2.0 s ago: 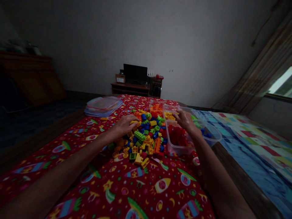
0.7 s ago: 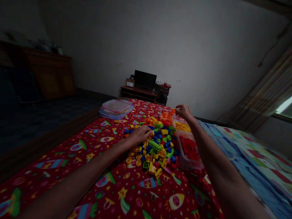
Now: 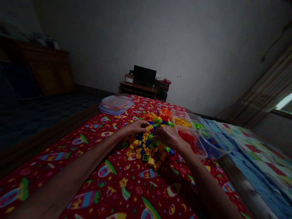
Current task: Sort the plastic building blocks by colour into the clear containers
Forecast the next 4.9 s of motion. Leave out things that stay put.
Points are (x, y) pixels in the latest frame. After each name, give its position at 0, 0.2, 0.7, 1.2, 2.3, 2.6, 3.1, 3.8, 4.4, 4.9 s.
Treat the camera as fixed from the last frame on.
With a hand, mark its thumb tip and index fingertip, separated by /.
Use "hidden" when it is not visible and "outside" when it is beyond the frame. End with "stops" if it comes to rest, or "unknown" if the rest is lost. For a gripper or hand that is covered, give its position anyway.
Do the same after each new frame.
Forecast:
long green block: (154, 141) (154, 140) (165, 126) (201, 116) hidden hidden hidden hidden hidden hidden
long yellow block: hidden hidden hidden hidden (161, 127) (184, 115) hidden hidden hidden hidden
yellow rectangular block: (163, 126) (163, 126) (163, 126) (163, 126) (163, 126) (163, 126) (163, 126) (160, 127) (173, 122) (183, 118)
left hand: (148, 131)/(151, 128) (148, 130)/(150, 128) (149, 130)/(150, 128) (150, 129)/(150, 127) (155, 127)/(156, 126) (152, 127)/(153, 127) (145, 137)/(149, 135) (151, 132)/(153, 126) (153, 133)/(154, 124) (150, 144)/(154, 139)
right hand: (155, 136)/(157, 137) (155, 143)/(154, 137) (165, 129)/(163, 126) (204, 115)/(203, 117) (167, 127)/(166, 128) (187, 119)/(185, 113) (174, 126)/(171, 128) (168, 128)/(163, 128) (156, 134)/(154, 133) (182, 119)/(181, 117)

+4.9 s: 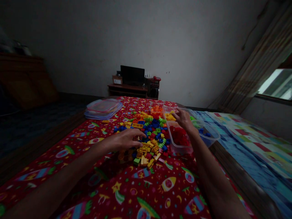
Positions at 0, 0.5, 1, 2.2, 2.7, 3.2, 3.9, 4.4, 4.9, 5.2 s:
flat yellow block: hidden (144, 136) (160, 129) hidden hidden hidden hidden hidden hidden hidden
small green block: hidden hidden hidden hidden hidden (145, 133) (174, 113) (188, 109) hidden hidden
left hand: (142, 144)/(146, 139) (144, 140)/(145, 137) (142, 133)/(141, 130) (135, 133)/(136, 132) (136, 132)/(136, 133) (144, 133)/(142, 132) (141, 131)/(143, 133) (140, 130)/(141, 132) (134, 134)/(136, 131) (139, 135)/(144, 130)
right hand: (172, 114)/(172, 113) (151, 133)/(155, 137) (157, 129)/(160, 132) (154, 134)/(150, 132) (155, 135)/(149, 135) (149, 135)/(143, 130) (176, 115)/(175, 117) (188, 109)/(186, 110) (158, 127)/(156, 129) (150, 136)/(144, 134)

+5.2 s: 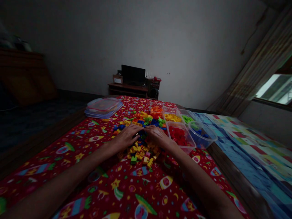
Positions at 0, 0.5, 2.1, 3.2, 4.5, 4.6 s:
small blue block: hidden (147, 130) (199, 120) hidden hidden hidden
left hand: (139, 135)/(144, 130) (139, 132)/(142, 126) (127, 137)/(132, 134) (141, 129)/(141, 127) (143, 132)/(143, 133) (144, 133)/(143, 133)
right hand: (149, 135)/(143, 133) (153, 134)/(145, 131) (198, 122)/(193, 119) (157, 130)/(154, 126) (154, 130)/(150, 125) (160, 125)/(156, 121)

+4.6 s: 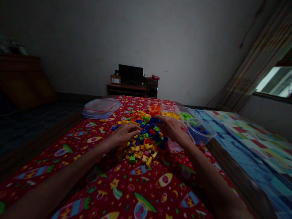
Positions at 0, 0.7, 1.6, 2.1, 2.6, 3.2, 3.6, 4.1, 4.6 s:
left hand: (142, 132)/(142, 132) (148, 150)/(154, 146) (134, 129)/(136, 124) (138, 130)/(139, 119) (142, 131)/(144, 124) (134, 135)/(139, 132) (134, 133)/(138, 128) (139, 133)/(141, 123) (137, 125)/(138, 122)
right hand: (158, 124)/(154, 120) (188, 113)/(186, 110) (140, 144)/(139, 140) (146, 134)/(142, 124) (152, 131)/(151, 133) (156, 123)/(154, 124) (140, 140)/(137, 140) (146, 133)/(141, 127) (154, 123)/(151, 121)

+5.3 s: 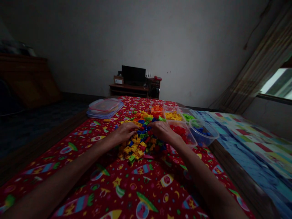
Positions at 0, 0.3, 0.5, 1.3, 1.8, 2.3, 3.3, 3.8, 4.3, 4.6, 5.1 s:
left hand: (136, 131)/(139, 130) (131, 130)/(136, 128) (131, 132)/(135, 127) (142, 130)/(142, 119) (140, 127)/(142, 127) (135, 133)/(141, 132) (139, 131)/(140, 124) (145, 129)/(145, 128) (143, 137)/(145, 135) (139, 137)/(141, 134) (136, 136)/(140, 135)
right hand: (153, 129)/(150, 129) (153, 132)/(151, 134) (152, 131)/(151, 132) (147, 135)/(141, 127) (172, 124)/(170, 123) (154, 133)/(151, 131) (151, 132)/(148, 127) (158, 125)/(156, 122) (169, 126)/(167, 128) (160, 136)/(158, 134) (160, 135)/(157, 132)

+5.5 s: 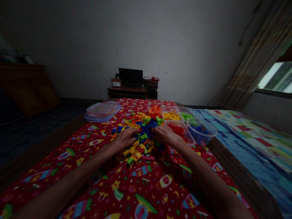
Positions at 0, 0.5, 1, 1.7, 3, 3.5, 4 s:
small blue block: hidden hidden (150, 132) (177, 114) hidden hidden hidden
left hand: (135, 139)/(140, 133) (135, 138)/(140, 134) (138, 136)/(141, 128) (145, 136)/(147, 136) (145, 132)/(146, 130) (134, 166)/(145, 158) (144, 128)/(146, 127)
right hand: (155, 136)/(153, 134) (153, 139)/(150, 136) (151, 137)/(149, 131) (175, 117)/(175, 114) (162, 128)/(160, 128) (156, 141)/(154, 139) (157, 128)/(158, 131)

